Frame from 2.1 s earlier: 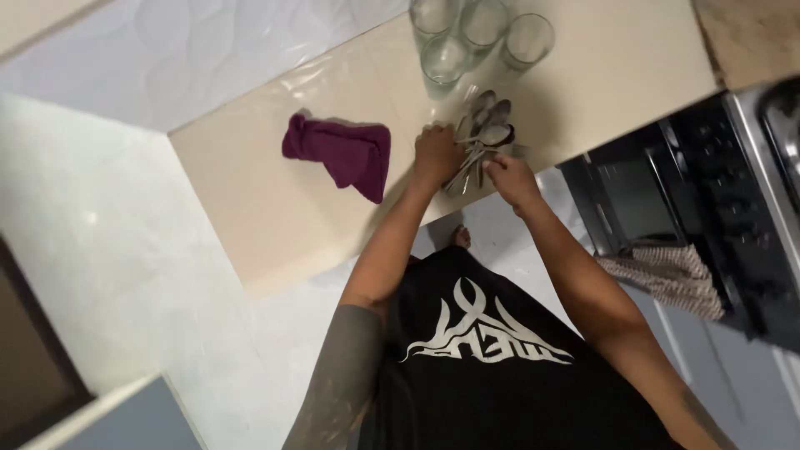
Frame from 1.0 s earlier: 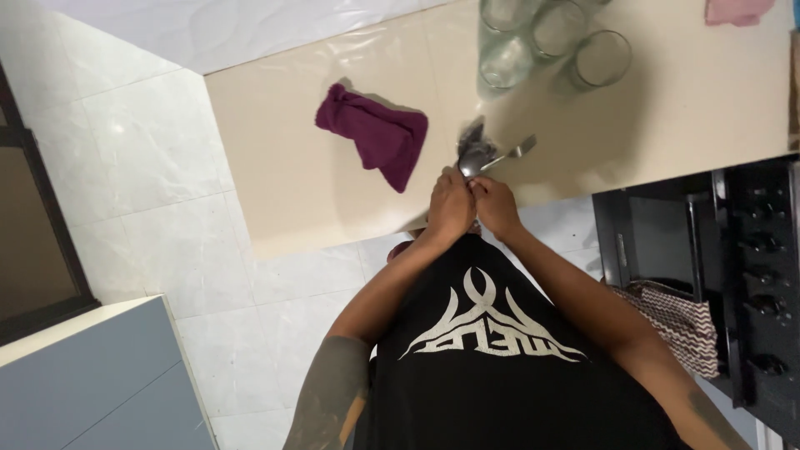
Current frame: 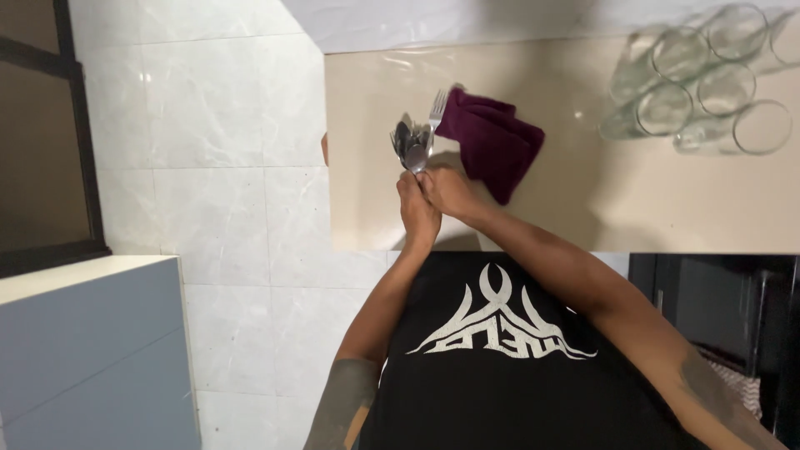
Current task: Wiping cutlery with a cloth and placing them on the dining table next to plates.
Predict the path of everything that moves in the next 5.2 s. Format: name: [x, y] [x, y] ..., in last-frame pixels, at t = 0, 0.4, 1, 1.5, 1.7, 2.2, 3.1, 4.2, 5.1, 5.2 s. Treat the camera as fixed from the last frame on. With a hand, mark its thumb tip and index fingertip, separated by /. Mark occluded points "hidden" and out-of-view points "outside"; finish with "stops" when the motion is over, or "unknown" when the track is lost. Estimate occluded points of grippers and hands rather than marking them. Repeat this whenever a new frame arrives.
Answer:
purple cloth: [495, 140] [499, 129] [523, 133] [516, 141] [508, 146] [494, 162] [477, 117] [511, 92] [545, 72] [476, 131]
bunch of steel spoons and forks: [412, 150] [365, 142] [474, 142] [515, 121] [495, 109] stops
steel spoon: hidden hidden [420, 155] [420, 156] [416, 154] [412, 162] hidden [517, 133] [486, 131] [485, 131]
steel fork: [432, 127] [450, 123] [475, 115] stops
left hand: [427, 177]/[419, 175] [424, 171]/[408, 156] [425, 164]/[403, 153] [416, 167]/[412, 165] [410, 172]/[412, 171] [404, 174]/[404, 174] [490, 146]/[502, 162] [510, 168]/[506, 151] [481, 159]/[484, 143] [482, 164]/[482, 170]
right hand: [421, 175]/[425, 183] [445, 154]/[451, 156] [512, 153]/[530, 103] [525, 144]/[555, 96] [528, 156]/[525, 133] [499, 165]/[510, 107] [491, 132]/[489, 110] [517, 61]/[503, 67] [568, 50]/[552, 43] [500, 148]/[501, 82]

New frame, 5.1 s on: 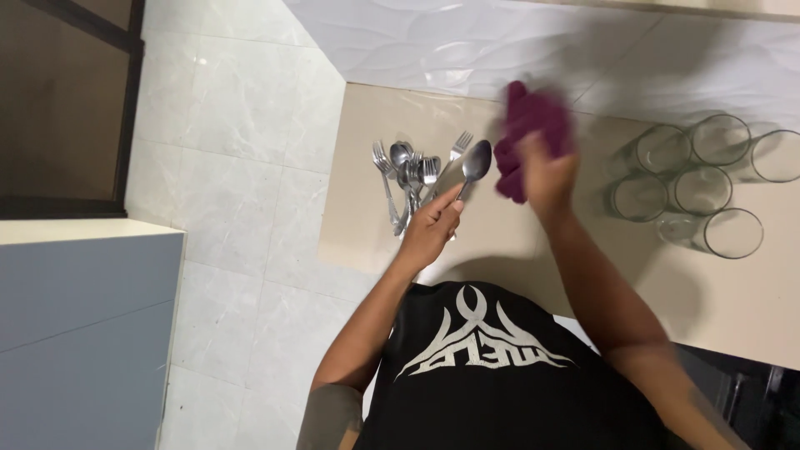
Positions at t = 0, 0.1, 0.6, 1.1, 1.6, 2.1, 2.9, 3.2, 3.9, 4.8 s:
purple cloth: [531, 135] [456, 178] [483, 158] [531, 134] [464, 195] [476, 205] [471, 229] [476, 211] [489, 161] [474, 196]
steel spoon: [469, 179] [468, 178] [463, 177] [494, 161] [453, 148] [427, 169] [436, 167] [445, 147] [478, 156] [478, 157]
left hand: [459, 204]/[466, 189] [461, 208]/[462, 213] [460, 200]/[470, 197] [460, 210]/[468, 219] [437, 166]/[433, 165] [426, 151]/[437, 151] [425, 135]/[449, 140] [448, 157]/[466, 168] [469, 193]/[475, 210] [451, 220]/[456, 218]
right hand: [547, 122]/[536, 112] [471, 198]/[479, 140] [498, 133]/[468, 139] [521, 128]/[522, 113] [469, 198]/[475, 161] [465, 219]/[463, 186] [459, 210]/[450, 202] [468, 192]/[461, 184] [474, 169]/[465, 161] [473, 196]/[462, 171]

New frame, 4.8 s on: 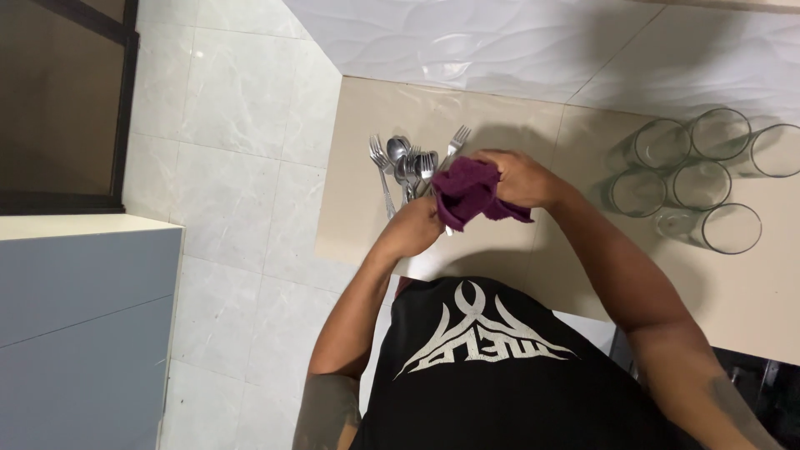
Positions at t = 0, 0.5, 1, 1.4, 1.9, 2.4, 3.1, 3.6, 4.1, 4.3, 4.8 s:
purple cloth: [472, 191] [495, 153] [514, 136] [528, 122] [476, 178] [503, 150] [487, 190] [501, 196] [501, 186] stops
steel spoon: [478, 152] [478, 153] [461, 172] [484, 192] [477, 142] [487, 129] [448, 164] [402, 162] [404, 175] [374, 176] [263, 136]
left hand: [449, 215]/[454, 214] [465, 189]/[474, 203] [448, 195]/[465, 208] [474, 222]/[484, 232] [454, 219]/[461, 229] [466, 208]/[470, 222] [457, 170]/[459, 166] [399, 159]/[406, 151] [405, 187]/[406, 176] [378, 187]/[381, 177] [166, 180]/[174, 170]
right hand: [472, 192]/[461, 166] [489, 148]/[467, 164] [521, 129]/[496, 126] [518, 115]/[520, 102] [466, 176]/[458, 168] [479, 148]/[471, 142] [466, 193]/[464, 178] [481, 204]/[494, 183] [430, 203]/[433, 184] [388, 201]/[386, 191] [267, 156]/[268, 155]

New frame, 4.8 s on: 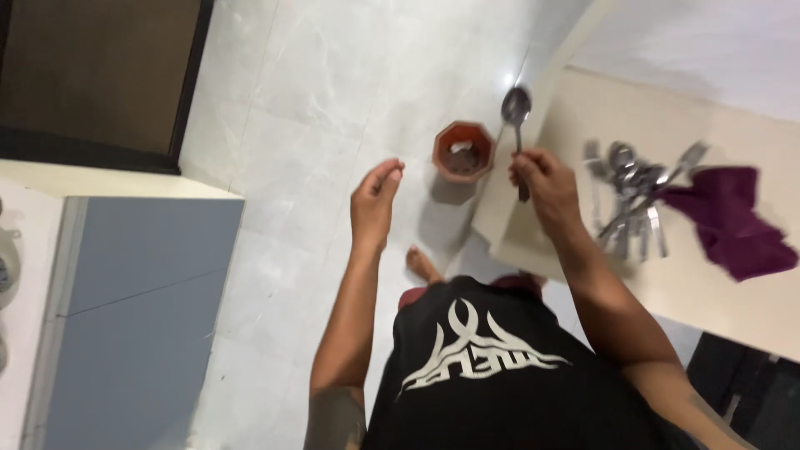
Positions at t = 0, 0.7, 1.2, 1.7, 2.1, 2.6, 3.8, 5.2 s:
steel spoon: [518, 138] outside outside outside outside outside outside hidden
left hand: [397, 174]/[398, 162] outside outside outside outside outside outside outside
right hand: [520, 161]/[512, 159] outside outside outside outside outside outside outside

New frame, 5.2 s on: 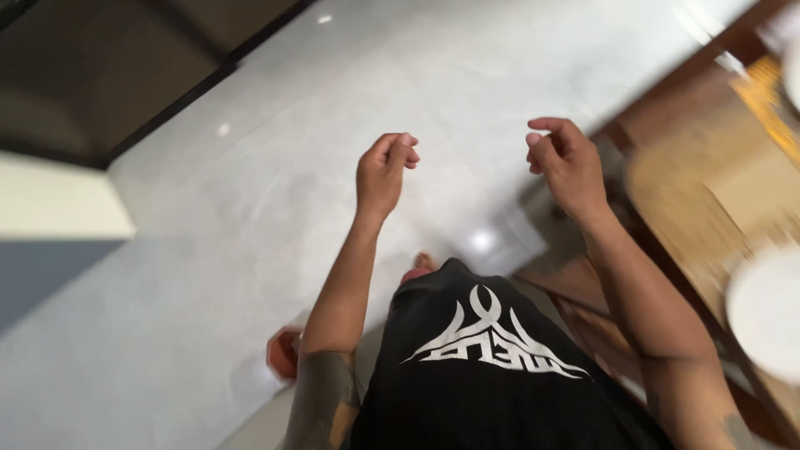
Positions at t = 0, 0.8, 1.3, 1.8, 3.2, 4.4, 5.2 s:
left hand: [406, 137]/[415, 146] [162, 264]/[175, 258] [104, 368]/[117, 359] outside outside outside outside
right hand: [531, 135]/[530, 127] [197, 183]/[197, 184] [64, 307]/[67, 310] outside outside outside outside

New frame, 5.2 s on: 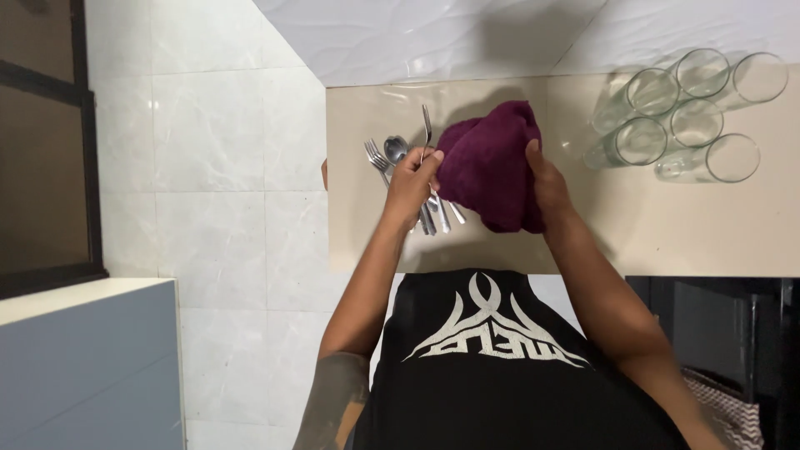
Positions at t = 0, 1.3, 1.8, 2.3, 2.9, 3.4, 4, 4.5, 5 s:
purple cloth: [492, 169] [499, 138] [522, 161] [559, 145] [526, 160] [542, 113] [534, 135] [527, 123] [494, 139]
steel fork: [426, 140] hidden [508, 152] [516, 179] [519, 131] [463, 160] [491, 149] [502, 158] [502, 128]
left hand: [439, 154]/[441, 159] [459, 144]/[468, 154] [499, 169]/[499, 187] [506, 199]/[513, 204] [509, 193]/[513, 209] [463, 189]/[476, 189] [492, 166]/[490, 153] [503, 172]/[499, 160] [491, 174]/[509, 175]
right hand: [536, 137]/[496, 139] [518, 136]/[498, 125] [514, 170]/[508, 158] [544, 124]/[536, 127] [523, 134]/[505, 138] [536, 90]/[526, 90] [534, 133]/[516, 122] [537, 100]/[523, 95] [513, 129]/[495, 122]

